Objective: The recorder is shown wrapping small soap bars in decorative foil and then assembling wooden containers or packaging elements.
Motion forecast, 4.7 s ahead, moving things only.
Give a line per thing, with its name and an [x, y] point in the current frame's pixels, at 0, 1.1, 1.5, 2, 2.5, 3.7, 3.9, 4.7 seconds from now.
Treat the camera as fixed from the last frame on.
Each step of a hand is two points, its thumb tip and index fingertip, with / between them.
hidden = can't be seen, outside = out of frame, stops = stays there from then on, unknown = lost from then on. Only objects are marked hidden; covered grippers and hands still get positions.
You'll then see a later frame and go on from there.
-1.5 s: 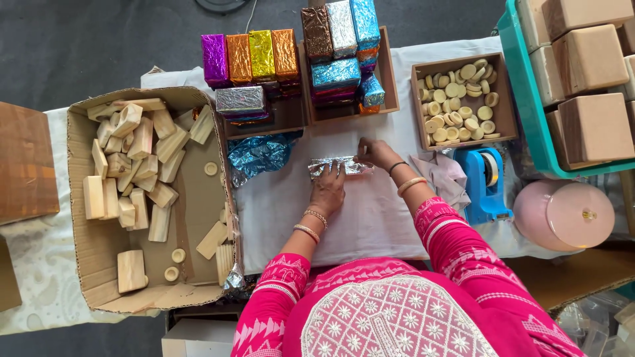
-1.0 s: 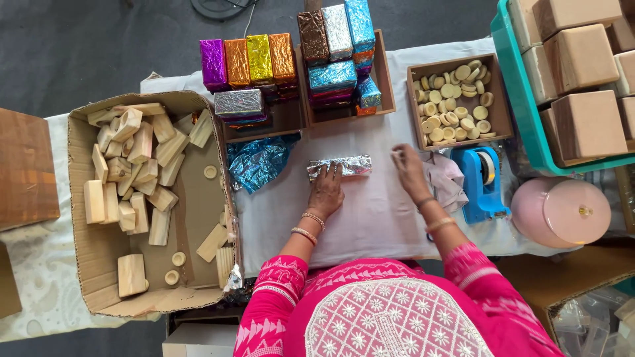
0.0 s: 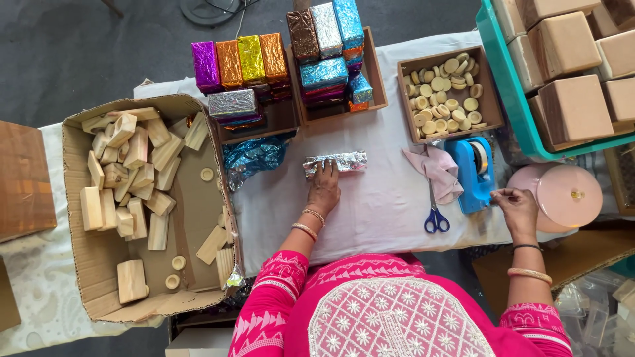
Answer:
clear tape piece: [495, 193] [502, 207] [497, 210] [496, 211] hidden [332, 154] [334, 158] hidden
left hand: [335, 185]/[333, 161] [335, 184]/[335, 161] [335, 184]/[335, 161] [335, 185]/[335, 162] [337, 186]/[337, 162] [330, 185]/[335, 164] [329, 187]/[334, 164] [335, 172]/[331, 153]
right hand: [493, 192]/[495, 193] [505, 205]/[508, 205] [499, 207]/[500, 209] [501, 208]/[502, 208] [429, 218]/[431, 217] [334, 162]/[334, 145] [334, 161]/[341, 150] [364, 179]/[367, 177]

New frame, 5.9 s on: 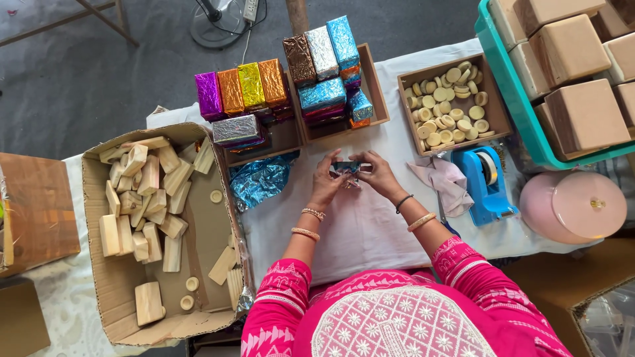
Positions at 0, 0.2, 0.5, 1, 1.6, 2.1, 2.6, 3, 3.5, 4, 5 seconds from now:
left hand: [350, 177]/[341, 150] [346, 172]/[341, 152] [344, 169]/[341, 155] [344, 169]/[342, 156] [342, 168]/[341, 156] [343, 165]/[340, 158] [341, 162]/[338, 159] [340, 176]/[328, 170] [338, 173]/[336, 169] [341, 185]/[342, 172] [338, 191]/[343, 176]
right hand: [353, 174]/[350, 158] [353, 171]/[353, 158] [359, 159]/[360, 153] [360, 158]/[355, 154] [356, 159]/[360, 151] [347, 169]/[355, 149] [344, 169]/[349, 158] [345, 170]/[347, 159] [343, 171]/[346, 159] [350, 170]/[348, 159] [349, 178]/[343, 170]

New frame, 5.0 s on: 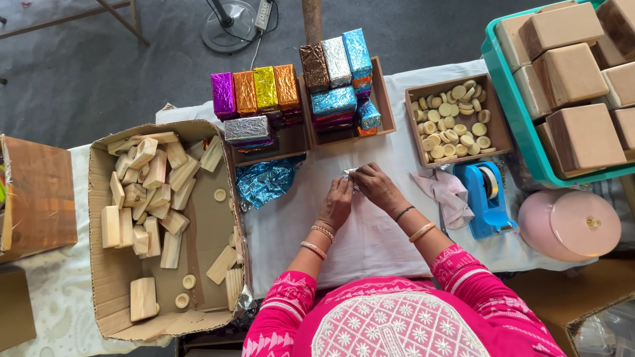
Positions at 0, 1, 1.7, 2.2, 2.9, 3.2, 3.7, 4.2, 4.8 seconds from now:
clear tape piece: hidden hidden hidden [508, 211] [513, 219] [506, 225] [431, 196] [350, 164] [354, 164]
left hand: [345, 193]/[351, 179] [343, 183]/[355, 171] [345, 182]/[352, 169] [345, 183]/[352, 168] [344, 180]/[351, 167] [346, 180]/[352, 168] [348, 183]/[351, 168] [346, 179]/[349, 168] [346, 178]/[349, 165]
right hand: [357, 181]/[351, 173] [400, 196]/[398, 187] [511, 213]/[515, 205] [507, 209]/[511, 209] [515, 218]/[523, 216] [509, 225]/[511, 225] [404, 200]/[407, 200] [349, 163]/[355, 162] [351, 169]/[360, 161]

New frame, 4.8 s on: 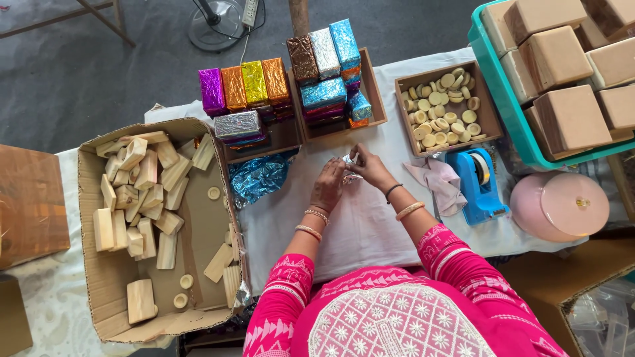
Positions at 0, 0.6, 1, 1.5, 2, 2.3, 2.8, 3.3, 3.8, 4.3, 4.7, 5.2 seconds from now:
left hand: [341, 174]/[343, 162] [344, 173]/[341, 163] [349, 176]/[344, 156] [338, 169]/[326, 161] [350, 183]/[340, 169] [354, 176]/[348, 158] [350, 171]/[350, 161] stops
right hand: [346, 165]/[354, 157] [348, 165]/[352, 154] [348, 166]/[354, 157] [363, 189]/[361, 192] [360, 181]/[359, 175] [356, 177]/[357, 159] [359, 173]/[358, 160] [363, 165]/[362, 160] [363, 166]/[365, 157] [360, 168]/[366, 155] [364, 167]/[366, 158] [366, 175]/[363, 166]

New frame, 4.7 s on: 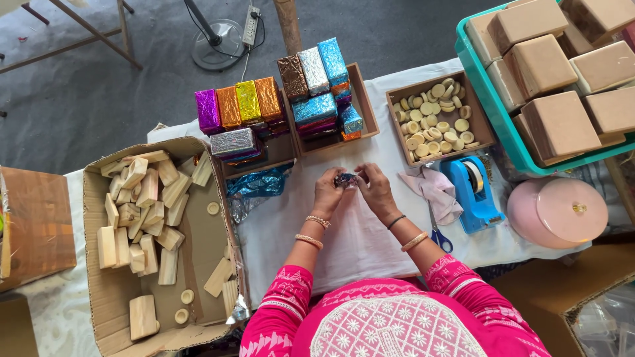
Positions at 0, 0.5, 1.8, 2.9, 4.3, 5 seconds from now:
right hand: [357, 178]/[358, 169] [360, 186]/[356, 177] [355, 183]/[353, 174] [354, 172]/[357, 162] [356, 174]/[363, 163] [361, 169]/[371, 161]

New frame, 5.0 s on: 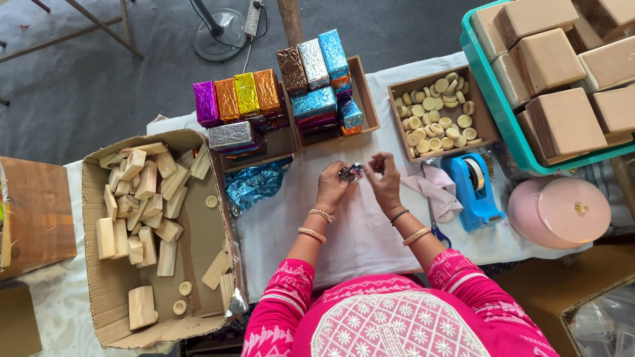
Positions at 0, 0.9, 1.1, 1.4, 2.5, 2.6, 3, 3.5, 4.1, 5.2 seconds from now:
left hand: [350, 175]/[348, 166] [350, 170]/[348, 166] [345, 172]/[346, 161] [344, 168]/[346, 156] [351, 168]/[345, 164] [351, 166]/[345, 164] [347, 167]/[340, 161] [346, 175]/[343, 172] [347, 189]/[352, 173] [344, 180]/[348, 168]
right hand: [364, 165]/[375, 157] [353, 173]/[360, 160] [351, 171]/[358, 160] [350, 171]/[358, 161] [356, 170]/[364, 161] [356, 172]/[362, 162] [352, 172]/[356, 162] [349, 174]/[353, 161] [358, 166]/[354, 159] [363, 182]/[352, 173]

